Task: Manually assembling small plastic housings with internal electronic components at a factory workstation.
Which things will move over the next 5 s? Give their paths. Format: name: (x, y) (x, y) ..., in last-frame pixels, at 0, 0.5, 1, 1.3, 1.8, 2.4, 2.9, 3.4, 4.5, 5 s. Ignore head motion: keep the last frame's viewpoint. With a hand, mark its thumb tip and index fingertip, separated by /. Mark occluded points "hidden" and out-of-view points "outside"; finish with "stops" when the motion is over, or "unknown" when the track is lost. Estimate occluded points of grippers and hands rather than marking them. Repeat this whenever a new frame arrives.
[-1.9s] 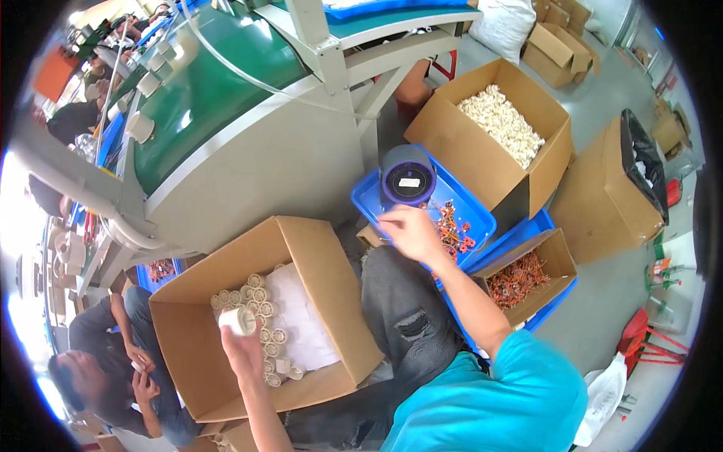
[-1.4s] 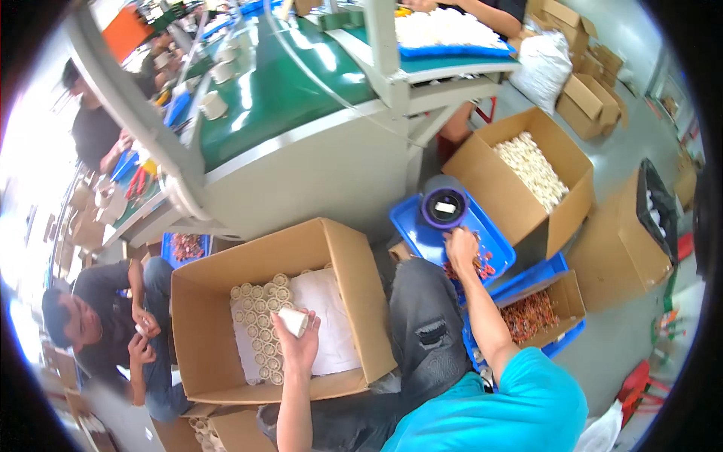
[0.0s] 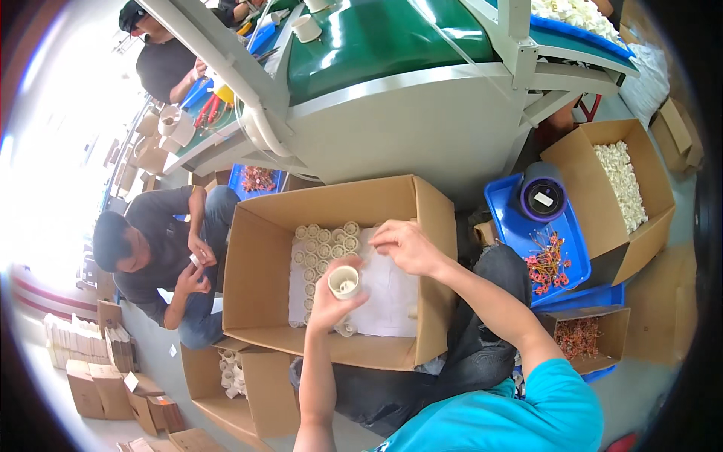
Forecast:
white plastic cup-shaped housing: (345, 281) (349, 276) (355, 276) (364, 277) (364, 280) (365, 281) (341, 228) (295, 49) (314, 32) (314, 32)
white plastic cup-shaped housing: hidden hidden hidden hidden hidden hidden hidden hidden (358, 238) (379, 273)
small red component with wires: (371, 247) (363, 267) (363, 268) (364, 276) hidden hidden (336, 233) hidden hidden hidden
left hand: (366, 298)/(357, 272) (368, 274)/(345, 257) (369, 275)/(349, 259) (375, 279)/(361, 261) (374, 279)/(360, 263) (374, 281)/(362, 265) (358, 232)/(333, 203) (314, 49)/(281, 36) (362, 249)/(354, 233) (366, 278)/(381, 259)
right hand: (380, 248)/(371, 241) (378, 261)/(368, 252) (372, 270)/(365, 260) (367, 281)/(362, 274) (368, 283)/(362, 278) (368, 283)/(362, 279) (380, 241)/(374, 224) (385, 233)/(381, 215) (440, 207)/(437, 192) (559, 235)/(558, 225)

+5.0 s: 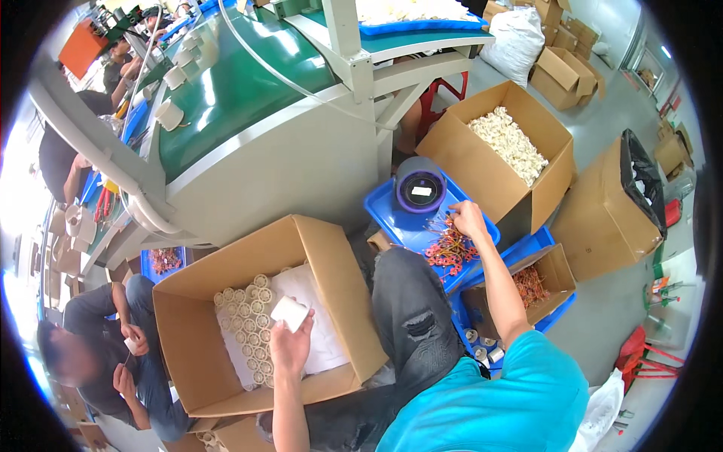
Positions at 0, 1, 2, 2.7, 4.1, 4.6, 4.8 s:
white plastic cup-shaped housing: (290, 313) (299, 330) (260, 350) (307, 335) (285, 323) stops
small red component with wires: (451, 217) (463, 203) (267, 295) (282, 301) (281, 322) hidden hidden
left hand: (279, 322)/(288, 300) (312, 336)/(308, 315) (275, 367)/(277, 341) (323, 342)/(306, 328) (295, 320)/(277, 309) stops
right hand: (456, 215)/(452, 206) (474, 200)/(473, 188) (281, 295)/(267, 292) (289, 297)/(277, 293) (291, 322)/(282, 323) stops

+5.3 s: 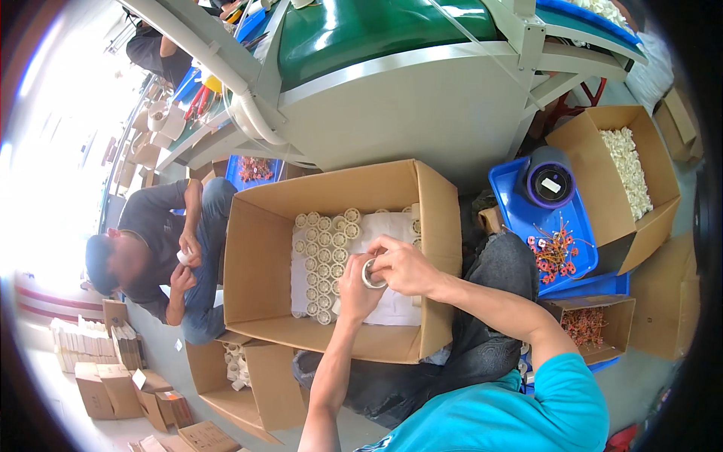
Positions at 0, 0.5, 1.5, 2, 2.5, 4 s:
white plastic cup-shaped housing: (374, 273) (372, 274) (365, 278) (367, 270) (335, 223) (295, 18)
small red component with wires: hidden hidden hidden (366, 271) (334, 226) hidden
left hand: (383, 272)/(374, 257) (383, 275)/(373, 258) (373, 269)/(363, 256) (384, 269)/(368, 253) (366, 222)/(335, 199) (410, 295)/(412, 274)
right hand: (377, 275)/(372, 273) (375, 278)/(369, 274) (369, 276)/(364, 270) (377, 268)/(369, 262) (390, 213)/(389, 191) (390, 209)/(386, 191)

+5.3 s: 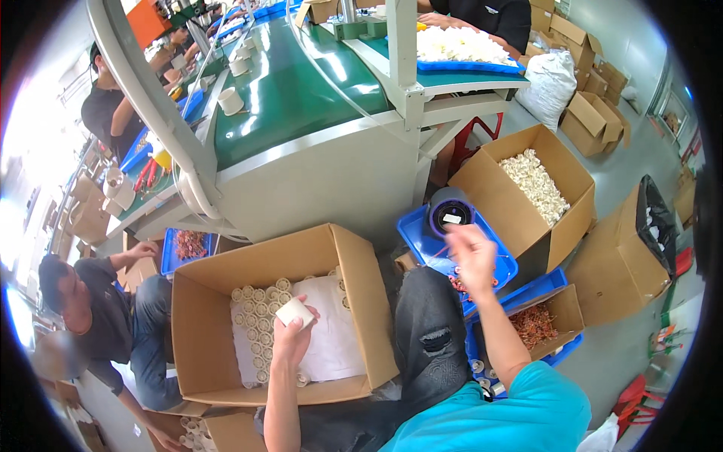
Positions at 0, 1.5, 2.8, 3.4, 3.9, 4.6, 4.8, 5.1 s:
white plastic cup-shaped housing: (295, 314) (271, 320) (296, 322) (295, 323) (279, 296) (229, 113) (230, 109) (232, 104)
small red component with wires: (448, 232) (296, 305) (295, 319) (286, 308) (279, 298) hidden hidden hidden
left hand: (299, 318)/(300, 299) (286, 310)/(261, 303) (303, 320)/(288, 304) (300, 316)/(286, 306) (297, 293)/(270, 279) (244, 116)/(210, 102) (253, 222)/(236, 213) (304, 348)/(299, 332)
right hand: (448, 238)/(444, 233) (303, 307)/(296, 299) (299, 325)/(294, 319) (295, 325)/(290, 321) (298, 294)/(293, 284) (315, 265)/(309, 254) (319, 256)/(313, 243) (310, 267)/(304, 256)

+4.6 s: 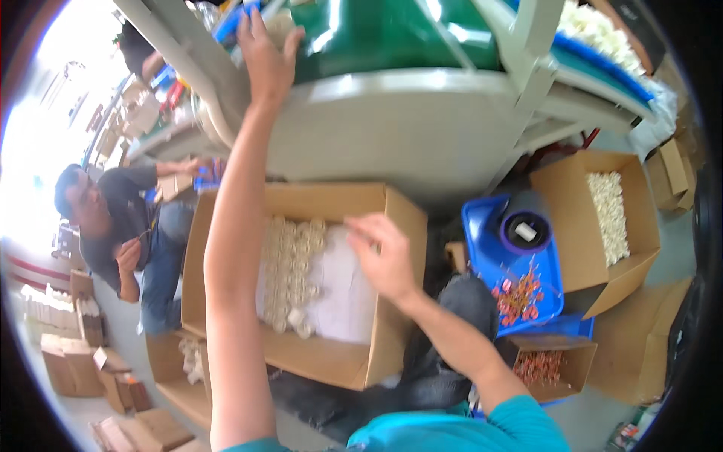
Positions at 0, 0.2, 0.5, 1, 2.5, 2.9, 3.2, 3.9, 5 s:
white plastic cup-shaped housing: hidden hidden hidden (333, 265) (316, 278) (310, 292) (319, 292) (295, 288) (304, 281)
small red component with wires: hidden hidden hidden hidden (394, 259) (331, 261) (342, 261) (343, 237) (314, 283)
left hand: (297, 33)/(252, 13) (289, 164)/(267, 153) (321, 294)/(321, 276) (335, 278)/(334, 248) (338, 287)/(326, 270) (324, 293)/(309, 277) (327, 296)/(316, 279) (322, 287)/(297, 271) (317, 281)/(297, 263)
right hand: (351, 238)/(348, 222) (358, 230)/(355, 212) (343, 240)/(339, 224) (367, 230)/(361, 215) (411, 269)/(404, 254) (339, 270)/(325, 259) (347, 272)/(335, 263) (343, 250)/(339, 237) (318, 291)/(311, 281)

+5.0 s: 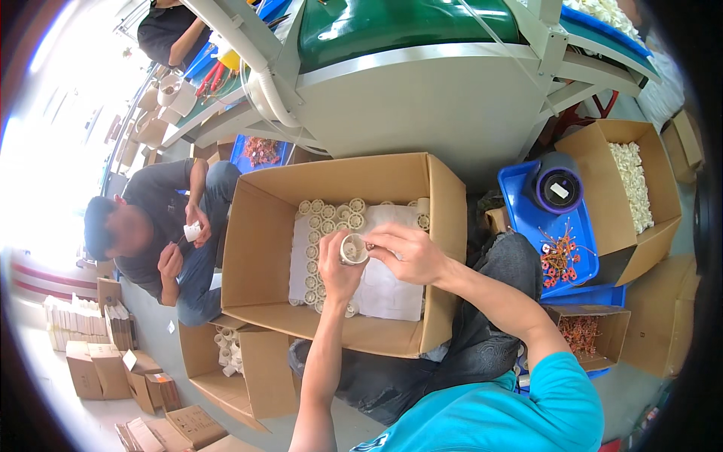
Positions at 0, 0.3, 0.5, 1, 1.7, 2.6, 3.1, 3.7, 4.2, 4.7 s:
white plastic cup-shaped housing: (354, 250) (365, 253) (364, 254) (371, 250) (371, 253) (373, 257) (372, 259) (350, 223) (304, 26) hidden
small red component with wires: (368, 245) (367, 247) (365, 254) hidden hidden hidden hidden (349, 225) hidden hidden
left hand: (366, 250)/(347, 232) (373, 257)/(359, 234) (373, 257)/(359, 235) (373, 258)/(363, 234) (380, 261)/(366, 235) (387, 261)/(368, 240) (386, 264)/(367, 243) (372, 228)/(347, 204) (324, 28)/(287, 10) (354, 229)/(345, 213)
right hand: (372, 254)/(367, 243) (370, 251)/(366, 240) (371, 254)/(368, 245) (371, 262)/(366, 254) (373, 260)/(371, 253) (374, 260)/(371, 255) (373, 262)/(370, 258) (384, 227)/(379, 214) (395, 212)/(390, 199) (407, 198)/(401, 181)

